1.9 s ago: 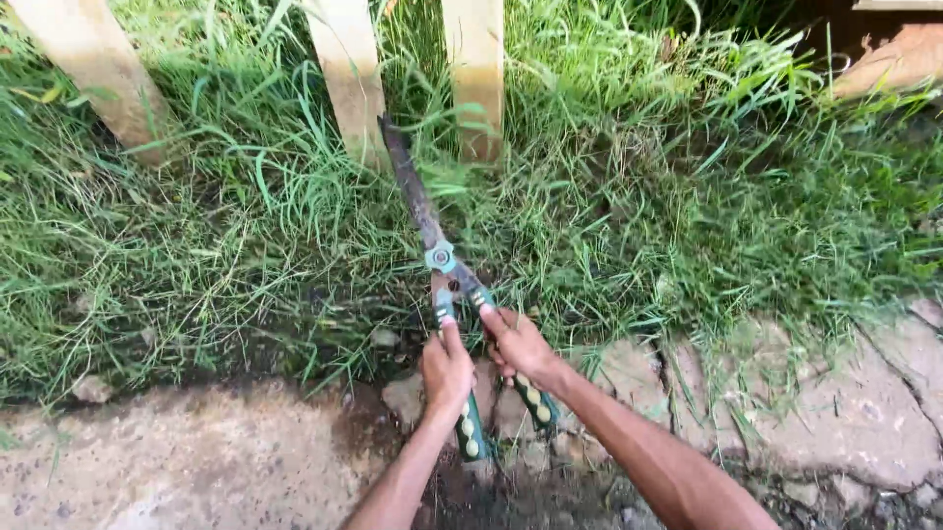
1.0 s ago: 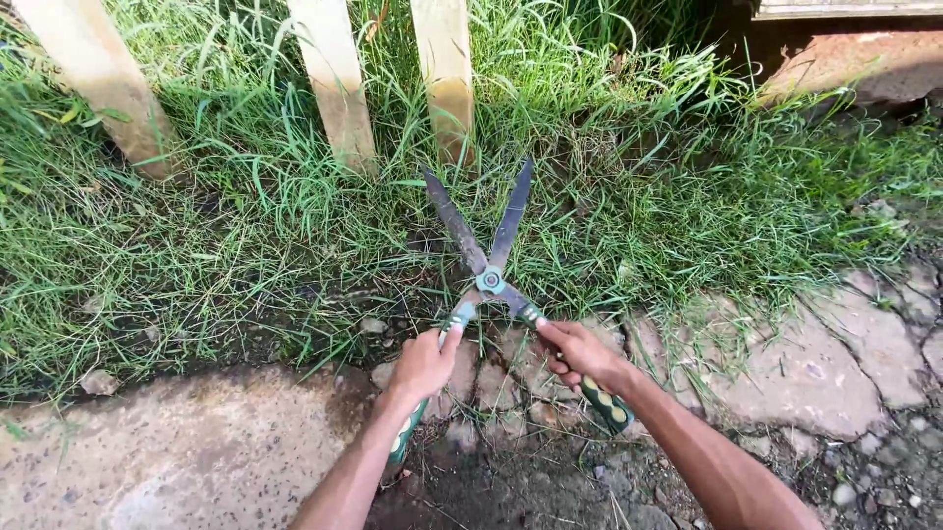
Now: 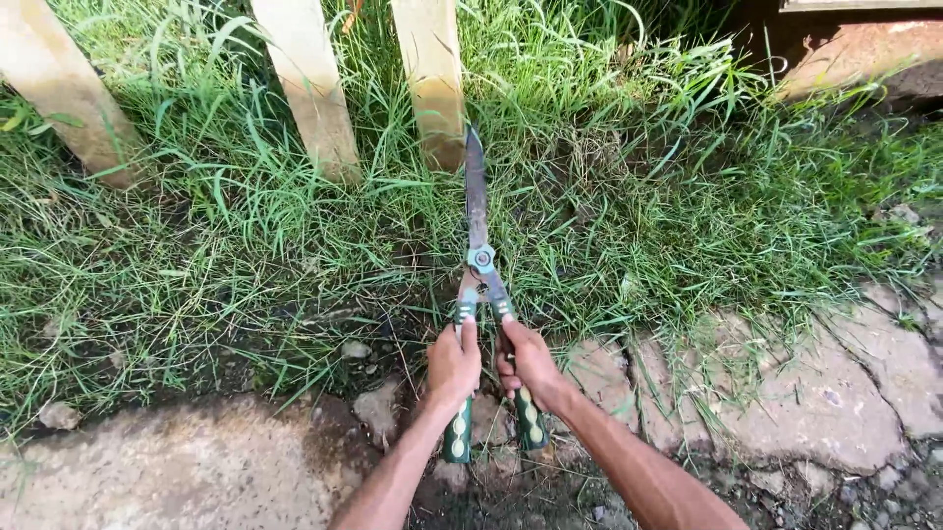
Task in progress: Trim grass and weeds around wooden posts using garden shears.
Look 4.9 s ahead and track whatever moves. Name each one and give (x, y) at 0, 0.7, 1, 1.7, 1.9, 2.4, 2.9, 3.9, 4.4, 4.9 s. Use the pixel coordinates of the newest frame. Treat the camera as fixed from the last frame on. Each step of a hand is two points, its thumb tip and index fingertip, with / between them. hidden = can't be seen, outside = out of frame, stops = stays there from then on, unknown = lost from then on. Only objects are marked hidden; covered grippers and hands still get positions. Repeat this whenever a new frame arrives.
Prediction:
green-handled garden shears: (482, 259) (479, 320) (493, 359) (455, 307) (430, 301) (447, 276) (458, 298) (447, 230) (480, 136) (460, 127)
left hand: (465, 322)/(473, 344) (441, 386)/(433, 407) (442, 415)/(443, 433) (436, 370)/(440, 397) (427, 363)/(438, 392) (434, 346)/(442, 369) (434, 352)/(436, 375) (449, 283)/(462, 314) (443, 207)/(446, 254) (416, 196)/(442, 248)
right hand: (505, 317)/(495, 345) (538, 361)/(544, 388) (560, 396)/(566, 423) (494, 350)/(494, 380) (465, 356)/(465, 386) (481, 344)/(479, 371) (503, 346)/(505, 373) (500, 305)/(488, 340) (569, 206)/(552, 274) (539, 131)/(543, 148)

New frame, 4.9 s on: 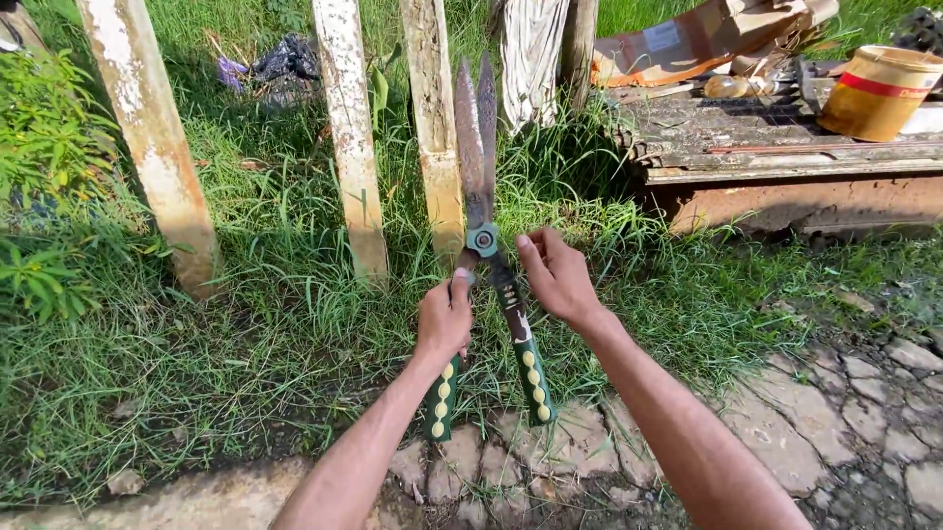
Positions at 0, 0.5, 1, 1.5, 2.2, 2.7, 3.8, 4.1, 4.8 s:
green-handled garden shears: (483, 240) (467, 246) (472, 249) (472, 252) (460, 257) (475, 275) (489, 316) (498, 361) (510, 360)
left hand: (461, 273)/(473, 304) (443, 281)/(465, 307) (449, 283)/(468, 306) (449, 285)/(470, 315) (439, 291)/(461, 309) (457, 309)/(478, 339) (469, 341)/(476, 370) (482, 385)/(482, 409) (492, 389)/(495, 411)
right hand: (522, 241)/(524, 251) (489, 266)/(486, 271) (480, 279)/(487, 264) (475, 276)/(480, 269) (470, 275)/(489, 234) (460, 286)/(490, 268) (528, 369)/(534, 398) (541, 412)/(550, 439) (544, 394)/(548, 415)

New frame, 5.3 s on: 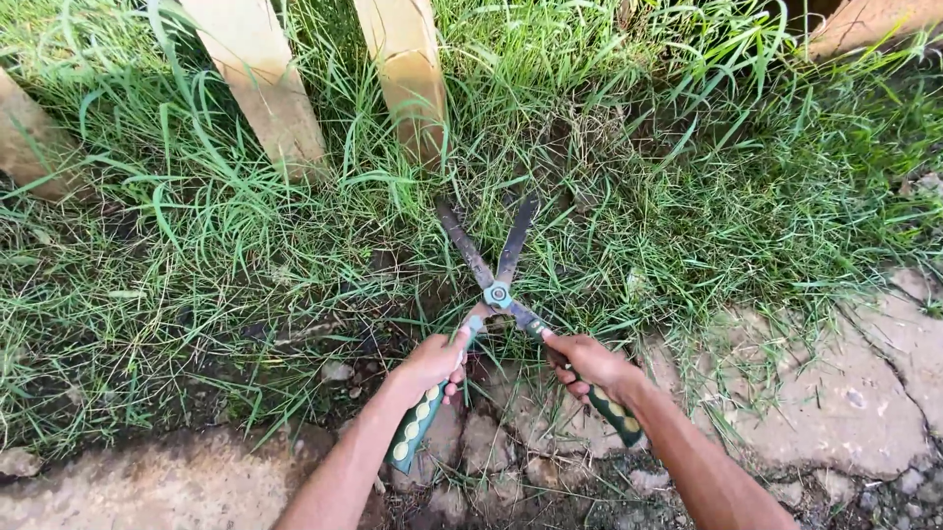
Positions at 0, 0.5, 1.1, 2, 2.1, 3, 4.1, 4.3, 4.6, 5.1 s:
green-handled garden shears: (498, 296) (462, 275) (440, 304) (500, 312) (491, 302) (463, 288) (505, 322) (487, 314) (490, 314) (485, 290)
left hand: (465, 331)/(466, 363) (450, 334)/(461, 366) (432, 369)/(453, 398) (461, 354)/(458, 383) (460, 351)/(460, 378) (441, 363)/(454, 377) (479, 370)/(473, 384) (479, 366)/(479, 384) (470, 366)/(477, 382) (454, 358)/(446, 340)
right hand: (545, 336)/(551, 366) (495, 335)/(488, 369) (485, 367)/(484, 407) (552, 362)/(557, 389) (542, 349)/(542, 379) (504, 353)/(502, 388) (553, 363)/(557, 396) (513, 366)/(510, 399) (511, 375)/(510, 413) (525, 370)/(527, 409)

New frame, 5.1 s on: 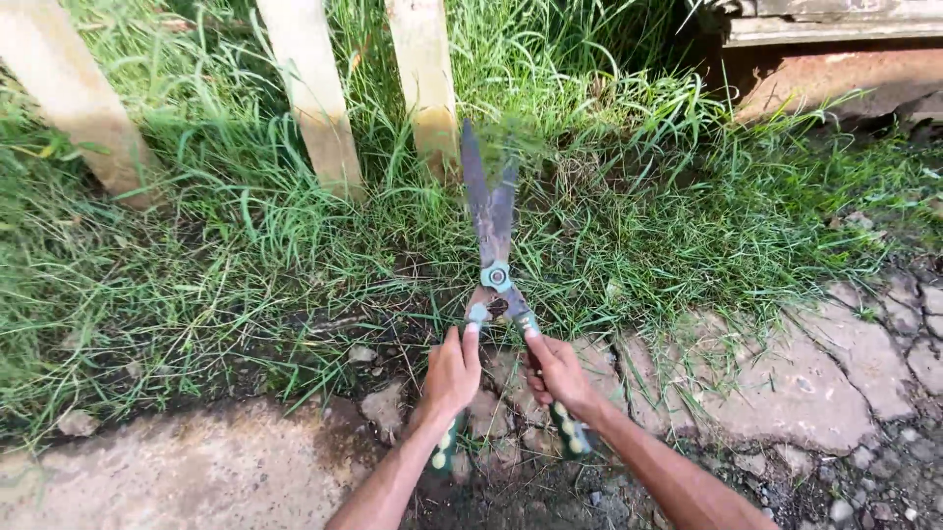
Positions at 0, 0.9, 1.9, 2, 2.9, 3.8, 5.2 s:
green-handled garden shears: (497, 277) (446, 345) (440, 334) (458, 319) (461, 339) (445, 308) (461, 255)
left hand: (471, 332)/(462, 326) (423, 400)/(431, 404) (425, 394)/(435, 406) (447, 379)/(450, 397) (453, 397)/(463, 411) (437, 378)/(449, 395) (454, 320)/(464, 348)
right hand: (529, 337)/(530, 368) (488, 260)/(492, 229) (491, 356)/(480, 368) (501, 362)/(503, 390) (495, 373)/(489, 377) (492, 356)/(490, 374) (515, 298)/(515, 331)

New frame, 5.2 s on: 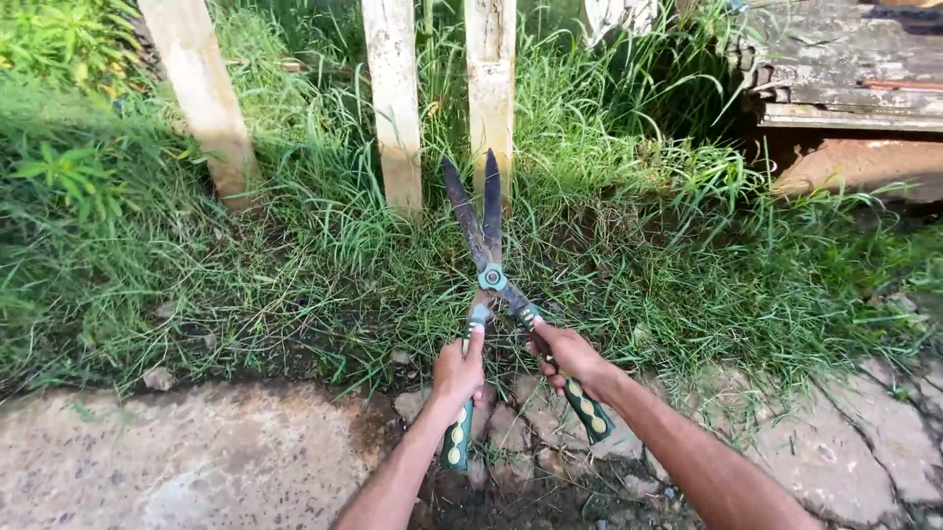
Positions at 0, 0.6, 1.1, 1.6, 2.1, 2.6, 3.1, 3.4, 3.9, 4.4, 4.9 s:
green-handled garden shears: (492, 277) (464, 256) (455, 299) (473, 305) (460, 291) (465, 289) (467, 306) (465, 297) (453, 292) (465, 300) (460, 292)
left hand: (478, 333)/(483, 360) (442, 302)/(445, 334) (425, 340)/(419, 365) (435, 333)/(429, 358) (449, 339)/(457, 359) (452, 339)/(460, 360) (423, 337)/(414, 357) (424, 325)/(415, 348) (442, 343)/(451, 363) (429, 338)/(426, 362) (418, 323)/(415, 345)
right hand: (534, 320)/(531, 351) (487, 305)/(491, 340) (480, 345)/(481, 373) (504, 347)/(507, 373) (478, 333)/(474, 358) (482, 333)/(477, 361) (508, 343)/(511, 369) (505, 330)/(510, 356) (473, 333)/(469, 359) (495, 339)/(496, 367) (499, 325)/(500, 350)

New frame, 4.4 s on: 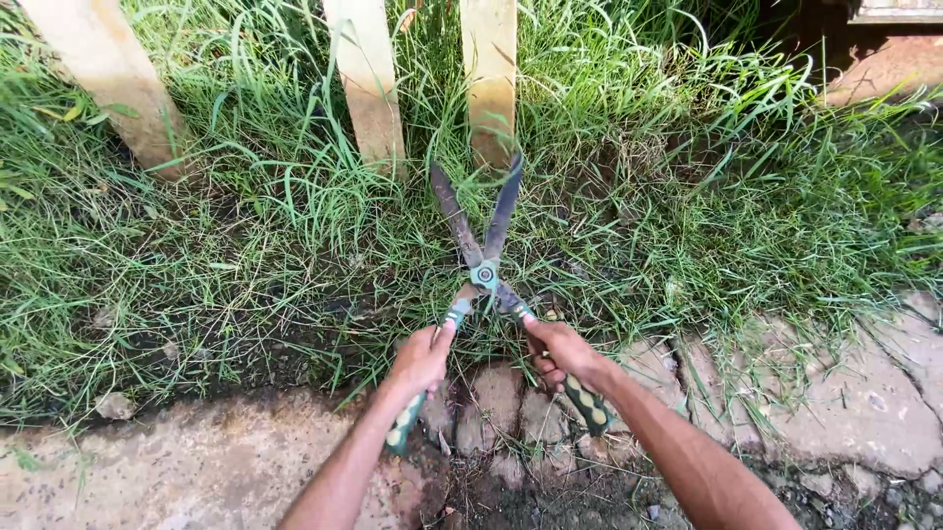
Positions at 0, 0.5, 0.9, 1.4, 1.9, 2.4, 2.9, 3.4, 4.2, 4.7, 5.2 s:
green-handled garden shears: (485, 275) (479, 267) (463, 256) (492, 227) (490, 268) (488, 263) (483, 272) (488, 271) (478, 252) (510, 207) (541, 47)
left hand: (448, 328)/(448, 354) (434, 311)/(434, 337) (453, 317)/(466, 340) (470, 299)/(481, 321) (447, 315)/(445, 346) (444, 308)/(445, 334) (466, 332)/(481, 356) (440, 315)/(438, 345) (460, 318)/(469, 336) (495, 261)/(500, 299) (500, 138)/(508, 194)
right hand: (527, 319)/(532, 351) (530, 303)/(536, 332) (493, 302)/(491, 333) (516, 289)/(510, 324) (533, 315)/(538, 345) (540, 301)/(543, 329) (514, 321)/(508, 354) (543, 309)/(548, 339) (506, 311)/(502, 345) (531, 283)/(522, 327) (642, 97)/(581, 167)

